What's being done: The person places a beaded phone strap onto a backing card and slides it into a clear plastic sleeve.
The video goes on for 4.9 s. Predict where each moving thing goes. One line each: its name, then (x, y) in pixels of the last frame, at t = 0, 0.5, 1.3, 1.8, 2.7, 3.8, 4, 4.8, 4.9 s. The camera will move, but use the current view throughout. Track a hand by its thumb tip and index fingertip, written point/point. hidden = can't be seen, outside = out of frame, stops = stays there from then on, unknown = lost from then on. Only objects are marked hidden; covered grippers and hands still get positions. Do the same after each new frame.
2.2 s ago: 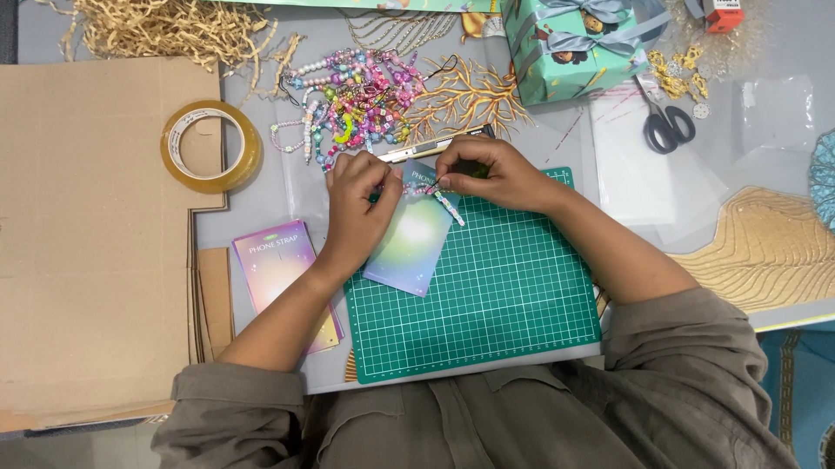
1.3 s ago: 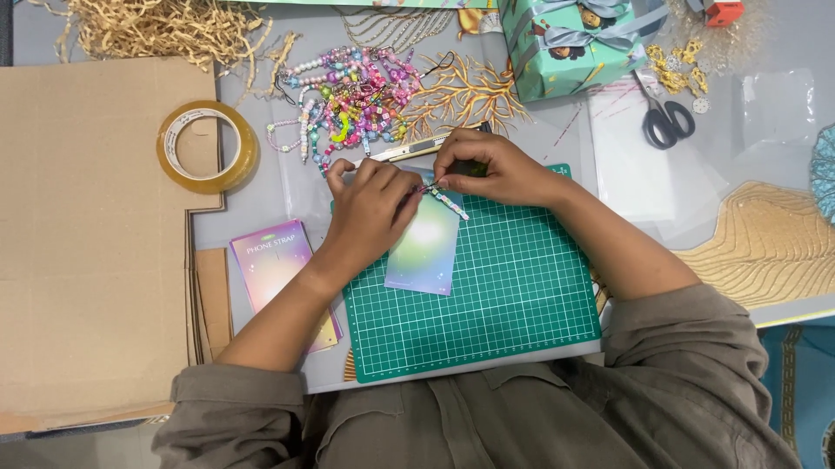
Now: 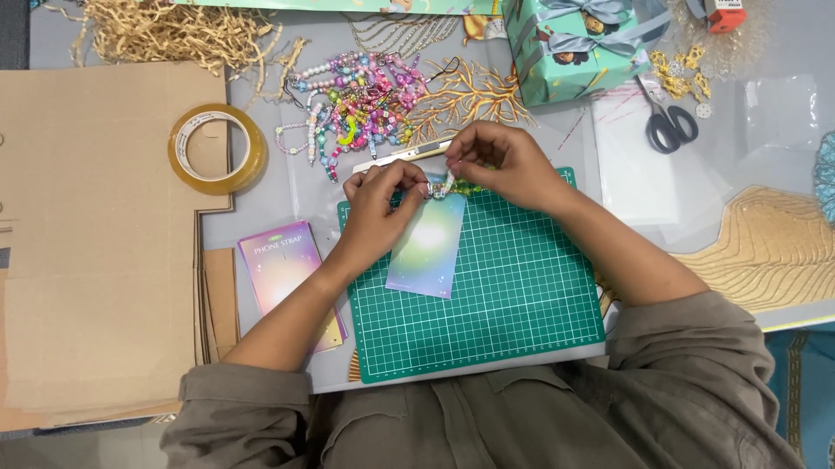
green, pink and white beaded phone strap: (445, 188) (432, 203) (429, 190) (436, 194) (431, 184) (445, 176) (449, 177) (441, 173) (437, 175)
left hand: (425, 188)/(426, 186) (421, 188)/(424, 187) (419, 186)/(422, 185) (416, 183)/(416, 181) (407, 187)/(413, 161) (417, 187)/(418, 185) (412, 191)/(413, 190) (412, 187)/(405, 166) (414, 183)/(408, 165)
right hand: (451, 175)/(446, 158) (449, 189)/(438, 182) (435, 190)/(431, 183) (427, 201)/(424, 190) (429, 185)/(425, 179) (452, 167)/(447, 154) (473, 205)/(473, 166) (465, 184)/(461, 172) (464, 192)/(457, 176)

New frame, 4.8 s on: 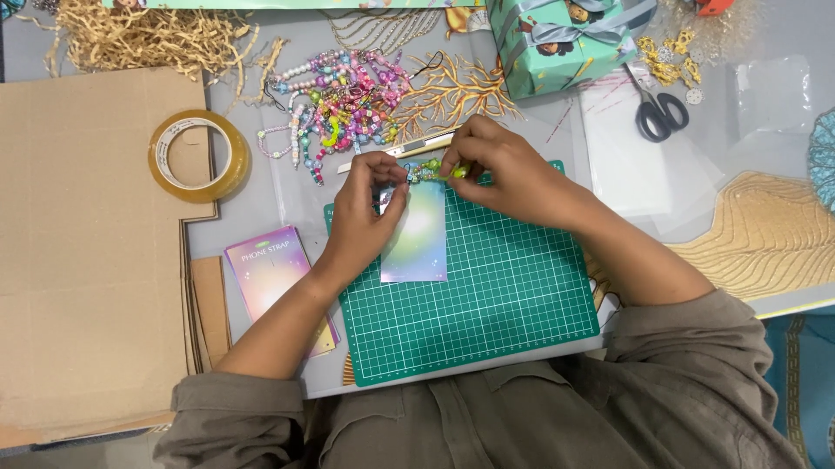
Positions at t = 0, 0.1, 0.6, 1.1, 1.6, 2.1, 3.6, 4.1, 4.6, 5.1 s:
blue-green phone strap backing card: (412, 221) (412, 222) (411, 225) (408, 229) (403, 233) (400, 224) (407, 238) (410, 238) (405, 234) (403, 236)
green, pink and white beaded phone strap: (428, 172) (424, 175) (420, 181) (424, 180) (421, 187) (428, 184) (423, 190) (420, 190) (425, 194) (416, 190)
left hand: (400, 187)/(391, 166) (401, 184)/(394, 165) (403, 176)/(406, 174) (401, 178)/(400, 179) (405, 179)/(406, 179) (410, 185)/(411, 181) (409, 195)/(419, 189) (422, 200)/(405, 166) (415, 197)/(413, 195) (399, 186)/(399, 183)
right hand: (453, 183)/(448, 171) (452, 191)/(445, 175) (424, 180)/(412, 165) (422, 195)/(432, 171) (415, 197)/(415, 181) (413, 190)/(408, 172) (432, 169)/(428, 171) (426, 175)/(425, 181) (430, 173)/(428, 175) (423, 178)/(416, 182)

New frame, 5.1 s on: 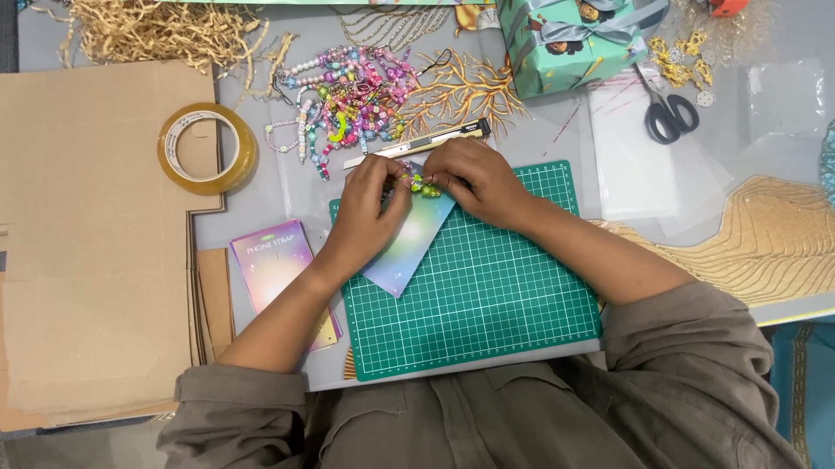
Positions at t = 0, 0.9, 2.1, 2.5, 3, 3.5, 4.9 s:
blue-green phone strap backing card: (407, 231) (402, 226) (409, 221) (405, 220) (407, 224) (408, 221) (420, 208)
green, pink and white beaded phone strap: (421, 185) (402, 175) (411, 178) (413, 176) (418, 177) (398, 176) (408, 184)
left hand: (405, 181)/(404, 178) (377, 178)/(370, 161) (396, 170)/(403, 167) (396, 176)/(404, 159) (410, 177)/(411, 172) (374, 182)/(379, 181) (408, 184)/(409, 176)
right hand: (428, 173)/(421, 177) (428, 174)/(423, 172) (432, 167)/(426, 168) (434, 168)/(428, 164) (428, 171)/(420, 172) (435, 163)/(429, 163) (440, 153)/(434, 144)

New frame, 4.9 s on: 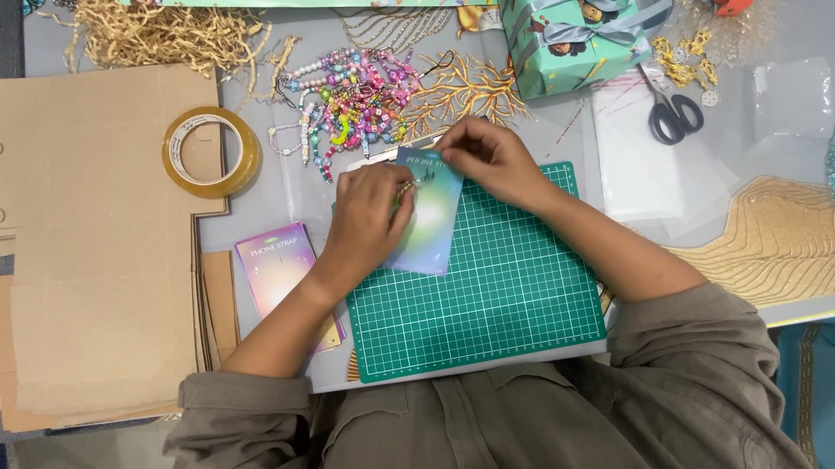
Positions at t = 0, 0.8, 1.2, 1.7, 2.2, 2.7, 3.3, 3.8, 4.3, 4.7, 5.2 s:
blue-green phone strap backing card: (423, 211) (413, 174) (421, 189) (415, 193) (387, 181) (394, 191) (420, 203) (413, 203) (431, 204) (436, 207) (438, 209)
green, pink and white beaded phone strap: (410, 188) (408, 211) (426, 231) (441, 224) (434, 215) (424, 231) (435, 240) (427, 246) (425, 243) (430, 246) (432, 248)
left hand: (410, 187)/(411, 179) (378, 172)/(371, 158) (398, 187)/(398, 176) (387, 176)/(397, 168) (349, 162)/(353, 148) (382, 163)/(381, 160) (387, 178)/(397, 163) (401, 178)/(399, 180) (417, 192)/(418, 166) (421, 196)/(423, 174) (426, 203)/(431, 188)
right hand: (442, 155)/(436, 147) (421, 192)/(434, 177) (419, 191)/(428, 188) (435, 194)/(429, 190) (422, 204)/(412, 187) (415, 215)/(408, 200) (432, 180)/(446, 141) (428, 195)/(439, 147) (427, 179)/(429, 168) (430, 182)/(439, 185) (431, 179)/(436, 181)

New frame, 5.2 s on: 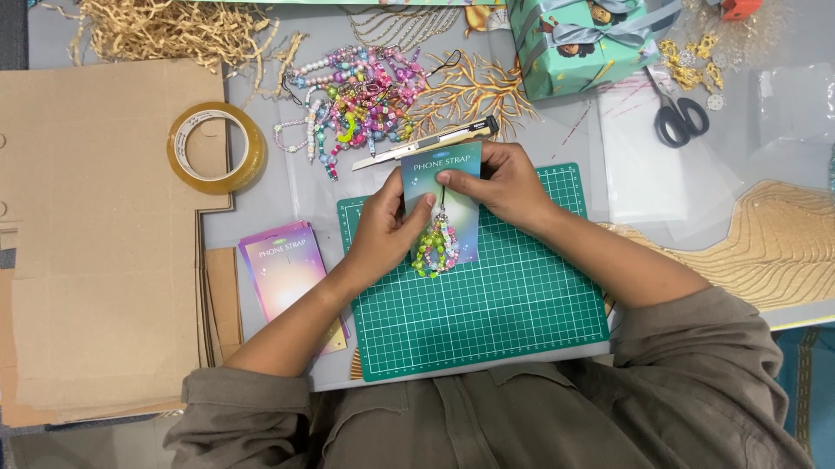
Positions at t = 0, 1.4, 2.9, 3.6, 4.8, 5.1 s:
blue-green phone strap backing card: (442, 206) (428, 212) (429, 217) (435, 215) stops
clear plastic sleeve: hidden hidden hidden (635, 162) (444, 211) (439, 207)
left hand: (430, 199)/(435, 184) (419, 183)/(417, 188) (419, 187)/(418, 187) (409, 174)/(395, 140) (411, 178)/(406, 167) (408, 175)/(406, 164)
right hand: (435, 176)/(441, 178) (425, 185)/(424, 184) (423, 194)/(424, 176) (604, 138)/(630, 128) (471, 158)/(461, 160) (459, 166)/(458, 161)

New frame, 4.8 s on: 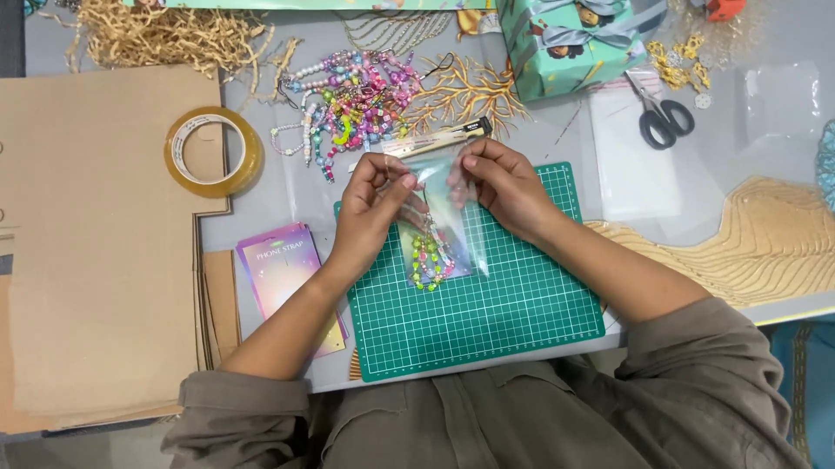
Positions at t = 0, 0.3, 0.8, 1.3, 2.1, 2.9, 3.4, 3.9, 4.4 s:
blue-green phone strap backing card: (434, 219) (434, 219) (434, 219) (428, 225) (469, 190) (454, 162) (460, 184) (451, 204) (496, 172)
green, pink and white beaded phone strap: (428, 257) (428, 257) (428, 257) (428, 260) (451, 212) (424, 191) (422, 203) (425, 209) (466, 175)
clear plastic sleeve: (441, 211) (435, 208) (437, 208) (387, 181) (401, 255) (413, 263) (413, 263) (413, 263) (403, 247)
left hand: (408, 179)/(403, 169) (404, 176)/(402, 165) (416, 186)/(419, 179) (360, 151)/(348, 139) (449, 242)/(448, 229) (417, 195)/(411, 156) (411, 204)/(400, 153) (421, 204)/(397, 149) (434, 289)/(449, 217)
right hand: (466, 159)/(457, 162) (455, 167)/(453, 163) (468, 156)/(459, 154) (435, 209)/(442, 161) (497, 163)/(481, 141) (508, 144)/(487, 106) (486, 253)/(459, 118) (465, 248)/(440, 161) (503, 218)/(487, 128)

